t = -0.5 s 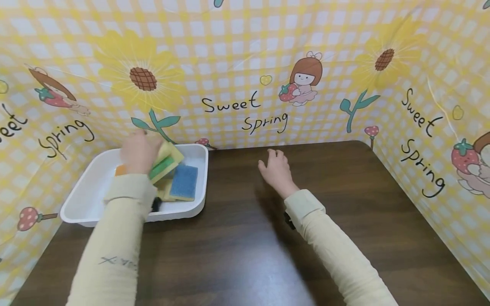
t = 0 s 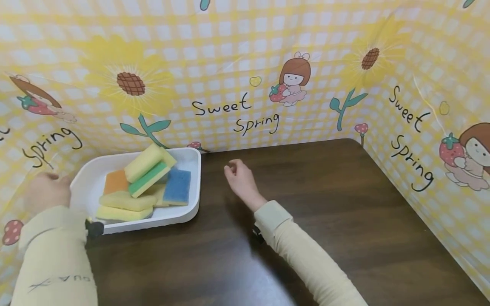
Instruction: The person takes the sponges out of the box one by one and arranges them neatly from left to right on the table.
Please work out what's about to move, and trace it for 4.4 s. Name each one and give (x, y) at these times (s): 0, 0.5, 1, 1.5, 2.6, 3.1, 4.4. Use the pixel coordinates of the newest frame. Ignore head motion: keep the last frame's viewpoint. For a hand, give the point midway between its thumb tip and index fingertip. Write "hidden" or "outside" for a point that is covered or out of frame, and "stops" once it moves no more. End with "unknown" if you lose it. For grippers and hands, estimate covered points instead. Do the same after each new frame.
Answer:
white plastic tray: (135, 190) (135, 190) (128, 188) (129, 188) (134, 189) (143, 192) (170, 195)
left hand: (55, 176) (33, 211) (53, 206) (55, 203) (68, 208) (76, 212) (101, 217)
right hand: (220, 163) (195, 183) (190, 183) (192, 183) (201, 189) (210, 190) (233, 194)

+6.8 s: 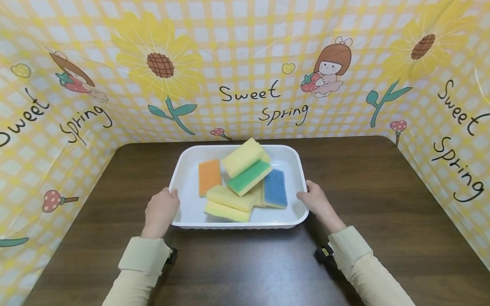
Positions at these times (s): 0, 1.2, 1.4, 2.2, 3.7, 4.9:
white plastic tray: (239, 185) (251, 189) (252, 189) (255, 192) stops
blue-topped sponge: (275, 188) (275, 188) (275, 188) (275, 188) (275, 188) (288, 191)
left hand: (166, 193) (174, 196) (174, 197) (177, 200) (179, 194) (181, 195)
right hand: (290, 190) (302, 193) (302, 194) (306, 196) (300, 182) (285, 204)

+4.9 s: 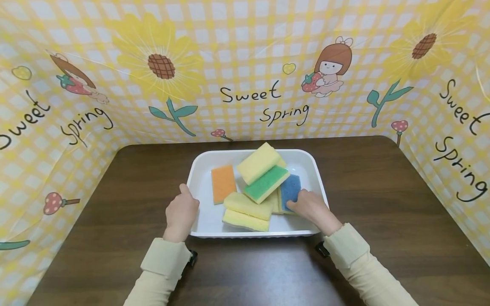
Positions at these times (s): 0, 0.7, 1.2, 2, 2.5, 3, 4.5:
blue-topped sponge: (290, 192) (290, 190) (288, 189) (292, 187) (310, 160) (328, 145) (326, 159)
right hand: (286, 205) (288, 199) (289, 195) (298, 189) (318, 169) (331, 155) (328, 168)

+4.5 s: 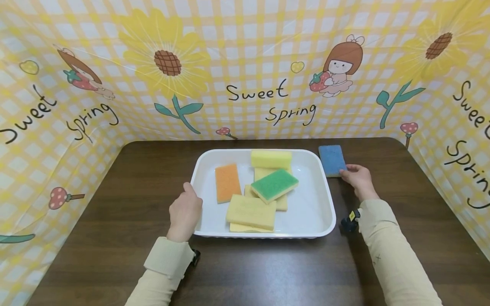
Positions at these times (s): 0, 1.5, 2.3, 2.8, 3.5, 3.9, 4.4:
right hand: (334, 169) (334, 169) (340, 158) (320, 152) (290, 171) (287, 175) (281, 190)

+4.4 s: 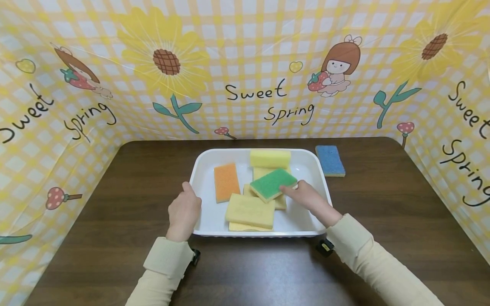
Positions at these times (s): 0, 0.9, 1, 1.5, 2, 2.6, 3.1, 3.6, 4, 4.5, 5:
green-topped sponge: (273, 184) (271, 181) (271, 181) (273, 176) (277, 178) (284, 179) (292, 177) (313, 167) (331, 159) (348, 152) (355, 155)
right hand: (279, 189) (279, 180) (278, 178) (279, 170) (283, 174) (290, 178) (297, 173) (316, 163) (334, 157) (348, 149) (356, 153)

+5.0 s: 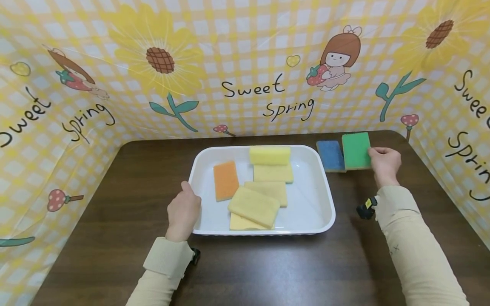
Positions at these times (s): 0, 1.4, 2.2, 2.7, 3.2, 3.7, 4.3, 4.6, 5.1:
right hand: (358, 149) (358, 153) (352, 154) (350, 154) (349, 155) (352, 154) (349, 136) (337, 127) (304, 123)

